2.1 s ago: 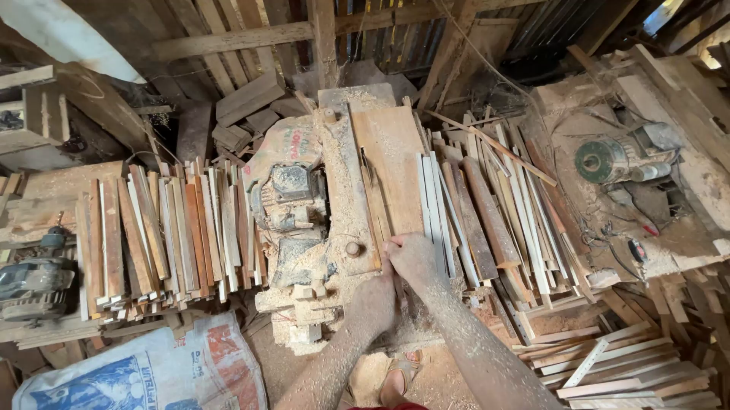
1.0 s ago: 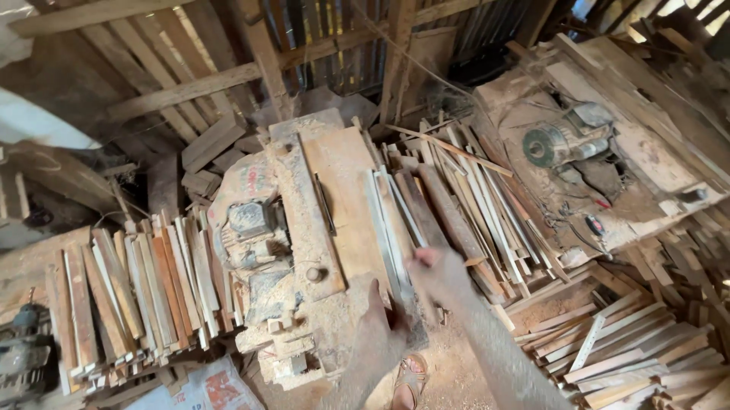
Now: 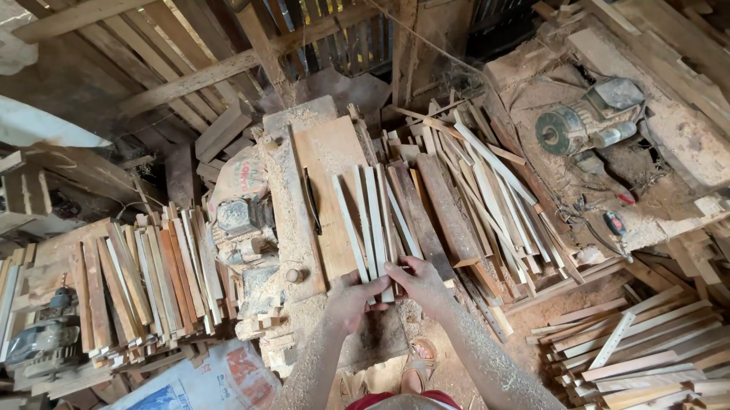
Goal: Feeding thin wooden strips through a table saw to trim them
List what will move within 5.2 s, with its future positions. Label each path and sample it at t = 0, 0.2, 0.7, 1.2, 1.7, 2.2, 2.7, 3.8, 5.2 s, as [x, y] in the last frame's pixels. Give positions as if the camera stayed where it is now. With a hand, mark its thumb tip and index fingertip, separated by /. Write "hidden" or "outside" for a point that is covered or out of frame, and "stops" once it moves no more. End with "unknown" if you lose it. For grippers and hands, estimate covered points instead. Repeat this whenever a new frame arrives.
bunch of pale wooden strips: [365, 230] [368, 229] [361, 236] [358, 238] [356, 237] [363, 226] [354, 229] [353, 217] [353, 217]
white wooden strip: hidden hidden hidden hidden [371, 237] [377, 237] [359, 253] [337, 324] [306, 251]
left hand: [394, 275]/[387, 276] [390, 276]/[385, 276] [380, 281]/[378, 276] [374, 283]/[372, 279] [369, 267]/[374, 281] [383, 280]/[368, 280] [368, 277]/[371, 271] [342, 350]/[338, 350] [330, 336]/[329, 294]
right hand: [379, 261]/[386, 264] [398, 263]/[400, 265] [386, 260]/[400, 274] [386, 266]/[393, 263] [373, 266]/[378, 278] [390, 267]/[390, 276] [361, 302]/[369, 303] [326, 240]/[329, 240] [316, 289]/[319, 308]

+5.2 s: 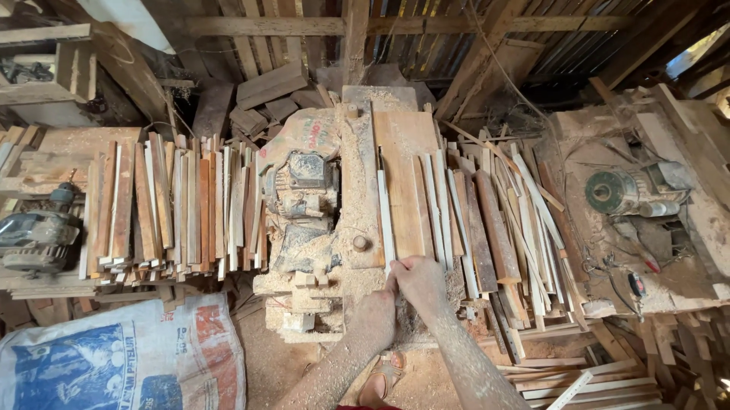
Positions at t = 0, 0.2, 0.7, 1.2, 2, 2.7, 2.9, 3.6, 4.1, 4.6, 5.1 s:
white wooden strip: [387, 225] [385, 215] [383, 205] [418, 281] [391, 260] [384, 219] [383, 208] [393, 285] [460, 250] [429, 238] [429, 229]
thin wooden offcut: hidden hidden hidden hidden hidden [390, 216] [390, 205] [400, 276] [492, 254] hidden hidden
short wood splinter: hidden hidden hidden hidden hidden hidden hidden hidden [435, 249] [463, 232] [528, 213]
left hand: [385, 313]/[392, 273] [380, 299]/[390, 269] [391, 276]/[392, 274] [405, 304]/[410, 345] [404, 363]/[395, 310] [383, 304]/[389, 262] [400, 290]/[389, 271] [397, 355]/[398, 354] [459, 325]/[454, 320] [432, 312]/[424, 308] [432, 302]/[424, 296]
right hand: [391, 264]/[391, 282] [392, 248]/[398, 268] [388, 236]/[391, 242] [404, 260]/[400, 277] [393, 256]/[406, 268] [392, 254]/[391, 270] [386, 238]/[386, 241] [397, 318]/[399, 329] [488, 282]/[479, 274] [439, 252]/[436, 245] [485, 225]/[487, 232]

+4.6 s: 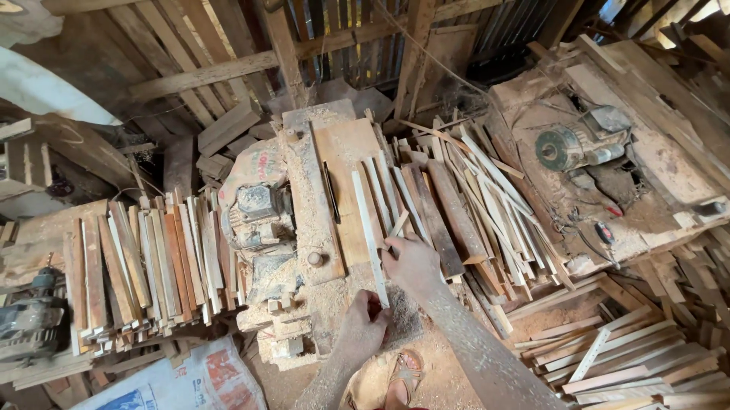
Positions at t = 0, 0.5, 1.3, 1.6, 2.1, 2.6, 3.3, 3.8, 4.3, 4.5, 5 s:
white wooden strip: [370, 239] [369, 230] [370, 226] [378, 215] hidden hidden hidden hidden hidden hidden hidden
brown and pale wooden strip: [372, 208] [372, 208] [398, 225] [402, 237] [373, 277] [357, 288] [343, 252] [335, 229] [333, 212] [335, 229] [365, 271]
short wood splinter: [398, 225] [450, 193] hidden hidden hidden hidden hidden hidden hidden hidden hidden
left hand: [387, 309]/[379, 307] [385, 299]/[378, 296] [385, 284]/[382, 280] [391, 256]/[382, 263] [379, 298]/[378, 294] [369, 316]/[359, 310] [361, 357]/[356, 302] [344, 313]/[346, 274] [347, 278]/[349, 272] [358, 313]/[359, 312] [334, 302]/[349, 310]
right hand: [382, 250]/[381, 243] [417, 214]/[423, 219] [408, 241]/[399, 249] [403, 262]/[407, 265] [369, 224]/[375, 223] [349, 267]/[349, 284] [334, 243]/[335, 255] [346, 263]/[344, 277] [336, 235]/[341, 237] [350, 258]/[355, 271] [347, 277]/[342, 263]

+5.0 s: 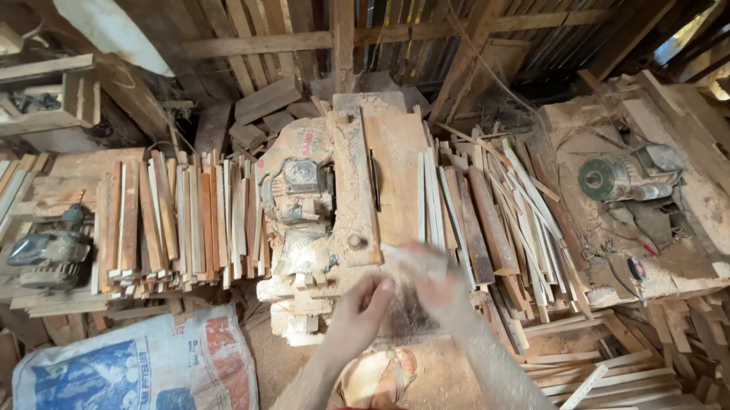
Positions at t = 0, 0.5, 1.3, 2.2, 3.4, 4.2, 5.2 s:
brown and pale wooden strip: [413, 261] [388, 273] [379, 221] [380, 233] [424, 204] hidden hidden
white wooden strip: [457, 228] [457, 228] [457, 228] [457, 228] [457, 228] [457, 228] [478, 223]
thin white offcut: hidden hidden hidden [388, 234] [529, 209] stops
left hand: [391, 284]/[400, 295] [399, 336]/[387, 309] [393, 312]/[386, 266] [396, 313]/[391, 301] [433, 267]/[423, 256] [456, 252]/[429, 253] [440, 259]/[422, 246]
right hand: [402, 262]/[398, 248] [384, 260]/[390, 280] [391, 257]/[389, 274] [392, 275]/[398, 285] [458, 241]/[457, 243] [459, 256]/[454, 255] [485, 248]/[471, 248]

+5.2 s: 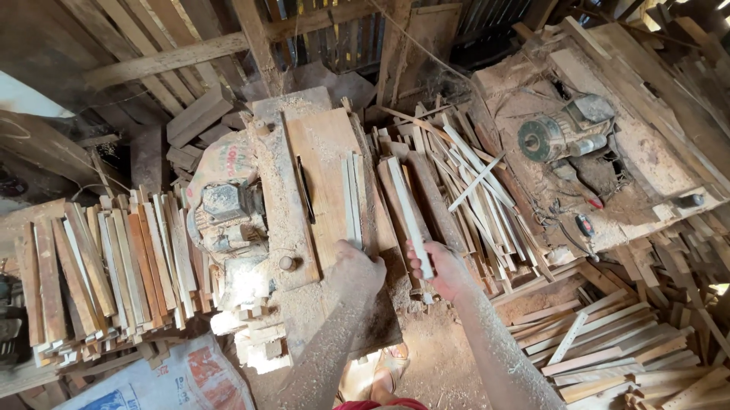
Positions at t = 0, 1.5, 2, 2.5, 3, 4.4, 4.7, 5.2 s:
white wooden strip: [409, 218] [346, 302] [325, 298] [315, 258] [306, 239] [315, 241] [317, 287] [313, 261]
left hand: [375, 264]/[355, 254] [347, 323]/[347, 332] [340, 330]/[329, 329] [334, 361]/[329, 307] [329, 328]/[322, 284] [315, 315]/[317, 292] [344, 348]/[330, 334] [337, 361]/[332, 304]
right hand: [419, 242]/[408, 244] [349, 236]/[362, 229] [315, 271]/[322, 291] [309, 243]/[313, 259] [313, 275]/[315, 291] [307, 249]/[308, 250] [310, 279]/[311, 298] [308, 258]/[319, 273]

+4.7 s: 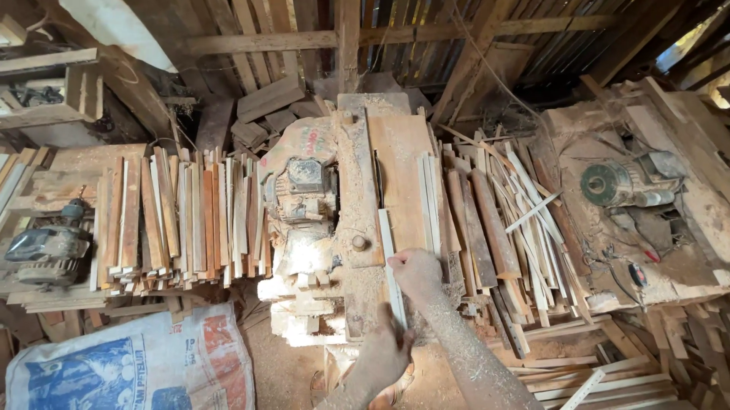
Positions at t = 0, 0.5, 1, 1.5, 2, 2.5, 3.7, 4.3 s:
bunch of pale wooden strips: [430, 205] [430, 205] [430, 205] [430, 205] [430, 205] [438, 203] [148, 195] [164, 192]
white wooden strip: [392, 269] [388, 245] [383, 216] [380, 196] [423, 240] [438, 202] hidden hidden
thin pale offcut: hidden hidden hidden [385, 196] [439, 263] hidden hidden hidden
left hand: [412, 330]/[398, 315] [392, 345]/[397, 290] [385, 295]/[391, 251] [387, 263]/[386, 260] [427, 309]/[426, 303] [441, 246]/[428, 242] [162, 238]/[160, 234] [174, 257]/[156, 230]
right hand: [388, 260]/[388, 277] [386, 241]/[399, 256] [393, 246]/[398, 262] [387, 223]/[390, 229] [441, 274]/[433, 272] [448, 249]/[449, 249] [170, 237]/[172, 232] [192, 231]/[212, 232]

